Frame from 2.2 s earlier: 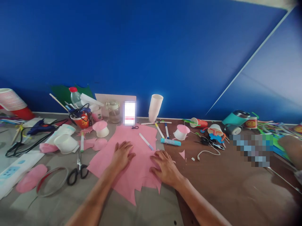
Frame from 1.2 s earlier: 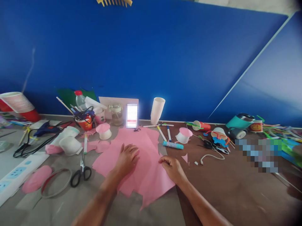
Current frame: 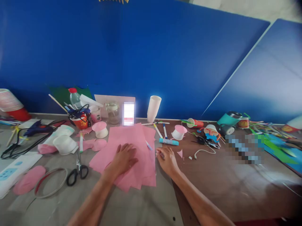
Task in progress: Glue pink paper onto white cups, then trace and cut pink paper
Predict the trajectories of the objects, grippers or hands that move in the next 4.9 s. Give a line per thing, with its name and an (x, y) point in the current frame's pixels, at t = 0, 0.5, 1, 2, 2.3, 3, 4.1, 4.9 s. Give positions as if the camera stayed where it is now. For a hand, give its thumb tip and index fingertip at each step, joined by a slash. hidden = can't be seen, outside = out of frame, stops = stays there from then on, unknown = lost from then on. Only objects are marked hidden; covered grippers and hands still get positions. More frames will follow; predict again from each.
white and lilac marker: (148, 145) (147, 145) (155, 142) stops
left hand: (135, 157)/(136, 152) (134, 154)/(135, 152) (136, 156)/(138, 151) (133, 153)/(134, 149) (133, 153)/(134, 149) (132, 152)/(134, 149) (131, 149)/(134, 149) (66, 141)/(53, 134)
right hand: (159, 153)/(156, 151) (149, 148)/(148, 144) (155, 147)/(153, 142) (140, 165)/(139, 155) (140, 162)/(139, 156) (161, 144)/(158, 139) (137, 169)/(134, 157) (138, 167)/(134, 159)

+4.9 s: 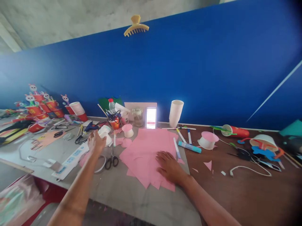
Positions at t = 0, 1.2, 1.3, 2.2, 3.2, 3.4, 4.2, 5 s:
short white paper cup: (105, 138) (146, 146) (149, 147) (158, 148) (162, 153) (162, 153) (157, 147) (156, 149)
left hand: (106, 136)/(99, 130) (146, 138)/(154, 138) (146, 139)/(154, 139) (151, 142)/(159, 141) (154, 148)/(162, 145) (157, 151)/(162, 144) (158, 152)/(154, 140) (159, 154)/(156, 144)
right hand: (158, 168)/(154, 159) (156, 168)/(155, 158) (157, 168)/(155, 158) (168, 155)/(162, 150) (170, 160)/(164, 150) (171, 161)/(164, 149) (167, 154)/(163, 149) (174, 153)/(171, 149)

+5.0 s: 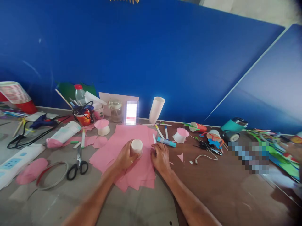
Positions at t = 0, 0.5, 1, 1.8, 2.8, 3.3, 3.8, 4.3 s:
white and lilac marker: (155, 141) (155, 141) (155, 141) (155, 141) (150, 142) (144, 144) (143, 148) (143, 149)
short white paper cup: (136, 148) (118, 138) (116, 138) (114, 139) stops
left hand: (139, 154)/(136, 142) (123, 140)/(116, 132) (117, 144)/(112, 131) (133, 154)/(137, 148) stops
right hand: (153, 150)/(151, 146) (142, 159)/(140, 151) (136, 175)/(135, 159) (138, 170)/(135, 160) (152, 149)/(149, 142) (147, 152)/(143, 147) (145, 155)/(143, 149) (145, 155)/(142, 150)

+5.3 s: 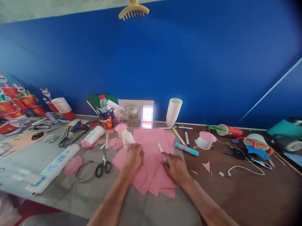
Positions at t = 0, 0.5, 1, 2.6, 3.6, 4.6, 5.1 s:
short white paper cup: (128, 139) (123, 133) stops
thin tape ring: (86, 171) (86, 171) (86, 171) (86, 171) (85, 167) (151, 161) (158, 174)
left hand: (141, 150)/(143, 148) (134, 147)/(129, 143) (132, 146)/(126, 145) (129, 147)/(130, 142) (92, 167)/(93, 164) (142, 152)/(146, 148) (143, 152)/(147, 149)
right hand: (164, 161)/(161, 154) (164, 161)/(161, 154) (164, 161)/(162, 154) (165, 160)/(162, 153) (164, 161)/(162, 153) (157, 169)/(152, 171) (155, 190)/(151, 167)

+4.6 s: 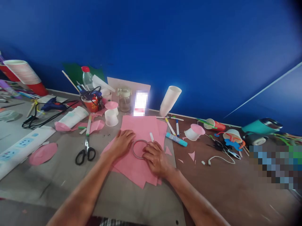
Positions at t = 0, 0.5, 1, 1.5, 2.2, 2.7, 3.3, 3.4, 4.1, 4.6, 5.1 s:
thin tape ring: (141, 149) (147, 163) stops
right hand: (146, 157)/(141, 159) (142, 177)/(140, 155) (143, 174)/(139, 156) (142, 173)/(139, 156) (143, 174)/(140, 156) (142, 176)/(139, 156) (142, 179)/(140, 155) (144, 176)/(141, 153) (147, 174)/(143, 156) stops

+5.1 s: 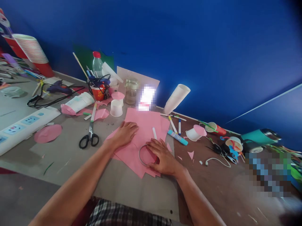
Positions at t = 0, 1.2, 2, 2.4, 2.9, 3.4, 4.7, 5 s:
white and lilac marker: (155, 134) (155, 134) (155, 134) (155, 134) (155, 134) (156, 137) (148, 136) (148, 135)
left hand: (135, 132)/(139, 130) (140, 141)/(147, 139) (144, 164)/(154, 144) (145, 163)/(150, 151) (146, 163)/(150, 152) (143, 163)/(151, 151) (149, 134)/(148, 134) (146, 132)/(146, 134)
right hand: (147, 166)/(144, 146) (146, 166)/(144, 147) (145, 166)/(143, 145) (146, 166)/(143, 148) (148, 167)/(143, 157) (156, 141)/(156, 134) (154, 142)/(149, 136) (153, 142)/(151, 144)

